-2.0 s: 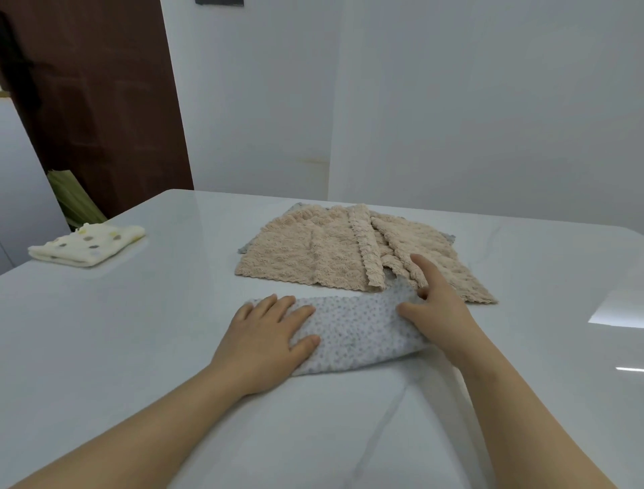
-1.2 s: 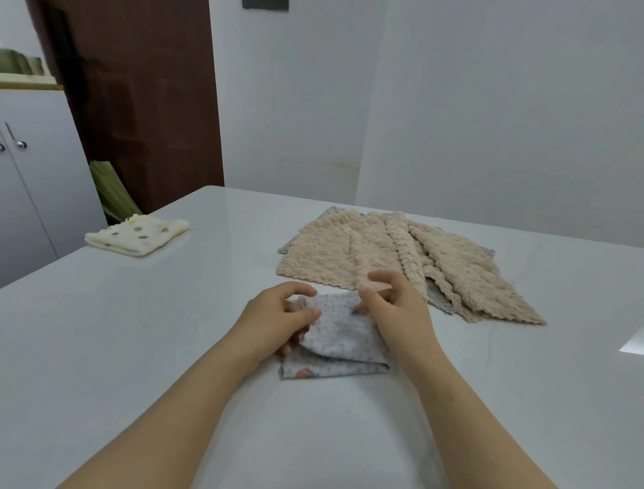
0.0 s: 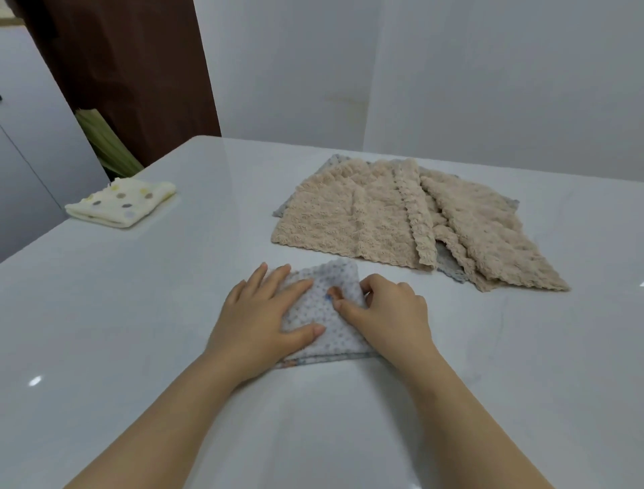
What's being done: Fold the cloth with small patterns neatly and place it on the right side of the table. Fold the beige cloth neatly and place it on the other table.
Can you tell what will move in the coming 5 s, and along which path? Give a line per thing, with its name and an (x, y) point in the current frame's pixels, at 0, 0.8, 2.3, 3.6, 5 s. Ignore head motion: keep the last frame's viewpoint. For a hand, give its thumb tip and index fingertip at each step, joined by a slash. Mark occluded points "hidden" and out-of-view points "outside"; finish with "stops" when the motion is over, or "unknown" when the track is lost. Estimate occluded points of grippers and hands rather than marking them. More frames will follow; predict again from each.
light gray small-patterned cloth: (322, 313) (415, 325) outside outside hidden
left hand: (321, 330)/(314, 270) (388, 323)/(357, 297) outside outside (459, 255)/(451, 247)
right hand: (332, 287)/(356, 295) (443, 312)/(448, 297) outside outside (513, 269)/(505, 264)

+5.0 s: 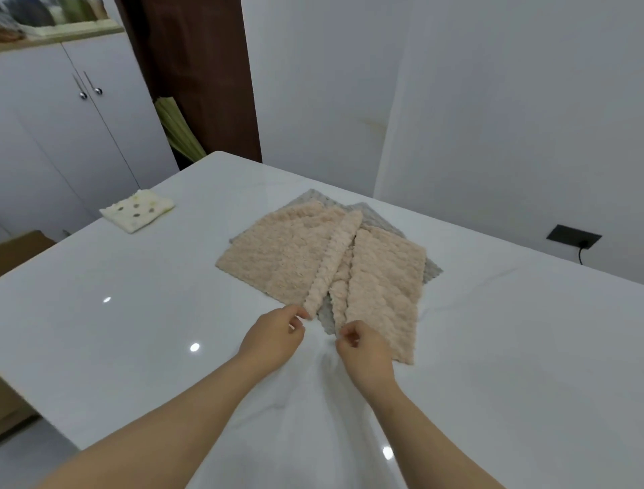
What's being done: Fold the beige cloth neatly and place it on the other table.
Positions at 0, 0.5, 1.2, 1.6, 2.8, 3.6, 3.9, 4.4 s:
beige textured cloth: (290, 252) (290, 251) (274, 269) (217, 333) (250, 329) (247, 319) (236, 326) (225, 333)
left hand: (302, 318)/(309, 309) (253, 293)/(258, 283) (217, 284)/(222, 282) (144, 372)/(152, 368) (210, 271)/(222, 258) (199, 260)/(215, 252) (198, 296)/(210, 287) (151, 340)/(173, 334)
right hand: (342, 339)/(336, 334) (294, 303)/(313, 284) (300, 318)/(293, 315) (234, 406)/(231, 404) (281, 304)/(295, 294) (318, 297)/(321, 286) (273, 312)/(264, 314) (249, 373)/(256, 388)

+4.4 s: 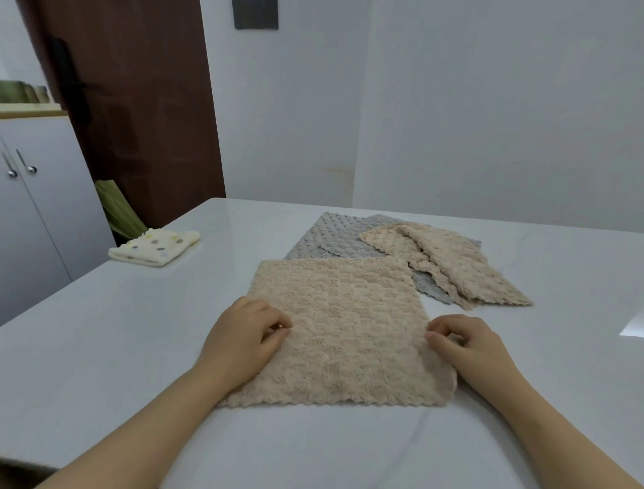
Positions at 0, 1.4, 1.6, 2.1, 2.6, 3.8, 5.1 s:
beige textured cloth: (340, 328) (334, 333) (334, 357) (331, 343) (333, 331) (333, 332) (353, 331)
left hand: (291, 329)/(294, 333) (226, 339)/(237, 342) (214, 343)/(221, 357) (237, 278)/(240, 285) (258, 274)/(259, 281) (260, 285)/(266, 280) (295, 267)/(301, 251)
right hand: (417, 334)/(430, 350) (437, 373)/(431, 371) (441, 383)/(452, 405) (425, 306)/(437, 329) (412, 293)/(418, 308) (406, 299)/(406, 300) (405, 289)/(418, 276)

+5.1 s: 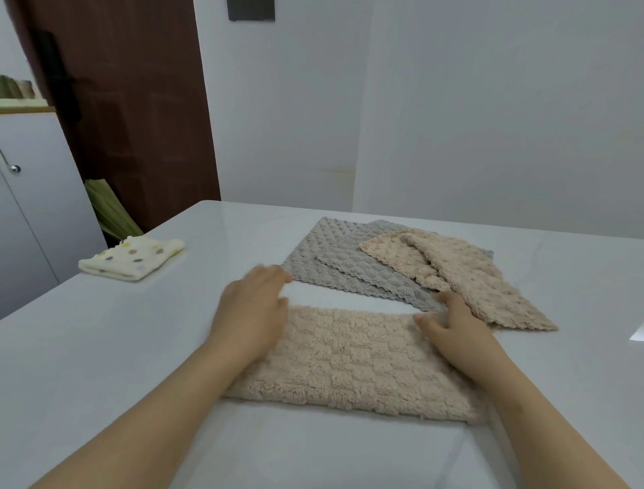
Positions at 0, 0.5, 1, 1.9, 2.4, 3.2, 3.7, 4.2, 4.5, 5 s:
beige textured cloth: (352, 361) (372, 349) (376, 350) (290, 353) (290, 348) (301, 349) (304, 343) (223, 334) (49, 296) outside
left hand: (285, 288)/(293, 267) (374, 350)/(366, 313) (375, 347)/(364, 301) (266, 295)/(268, 287) (265, 334)/(271, 315) (287, 332)/(297, 310) (283, 338)/(237, 315) (199, 327)/(196, 334) (14, 284)/(23, 285) outside
right hand: (412, 313)/(427, 296) (452, 320)/(455, 274) (443, 335)/(436, 305) (282, 285)/(280, 256) (306, 329)/(300, 325) (307, 337)/(305, 309) (312, 339)/(342, 329) (237, 329)/(250, 323) (63, 290)/(90, 293) (1, 232)/(29, 228)

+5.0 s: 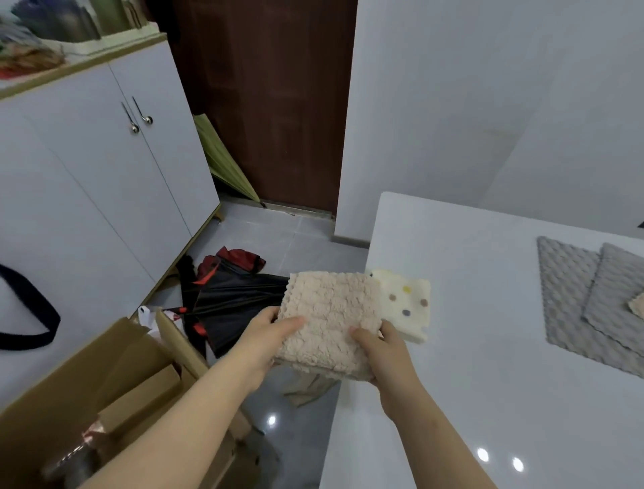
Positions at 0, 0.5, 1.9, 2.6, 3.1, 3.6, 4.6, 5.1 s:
beige textured cloth: (328, 322) (349, 270) (415, 171) (497, 176) (543, 201) (578, 243) (572, 248) (577, 239)
left hand: (307, 314)/(301, 307) (330, 252)/(330, 248) (409, 148)/(409, 151) (496, 155)/(499, 158) (552, 175)/(548, 184) (590, 220)/(589, 230) (575, 228)/(577, 216) (578, 210)/(582, 209)
right hand: (351, 326)/(354, 310) (366, 270)/(371, 265) (424, 165)/(428, 167) (505, 171)/(509, 174) (549, 192)/(552, 196) (594, 233)/(597, 232) (589, 242)/(599, 256) (571, 235)/(585, 255)

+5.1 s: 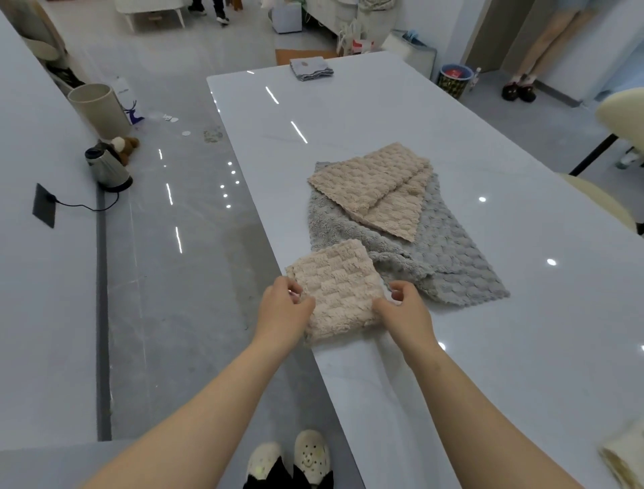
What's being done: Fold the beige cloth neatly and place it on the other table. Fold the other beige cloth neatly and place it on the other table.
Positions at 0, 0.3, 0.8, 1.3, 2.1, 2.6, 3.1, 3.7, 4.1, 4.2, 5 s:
left hand: (307, 294)/(303, 290) (343, 337)/(341, 336) outside outside outside/(626, 351) outside outside/(639, 313) outside/(630, 266) (580, 237)/(559, 243) (559, 225)/(540, 231) (431, 202)/(418, 209)
right hand: (375, 296)/(387, 279) (393, 336)/(410, 315) outside/(480, 472) outside outside/(636, 333) outside/(638, 302) outside/(620, 287) (638, 248)/(610, 250) (567, 224)/(544, 226) (545, 212)/(523, 214) (416, 180)/(401, 186)

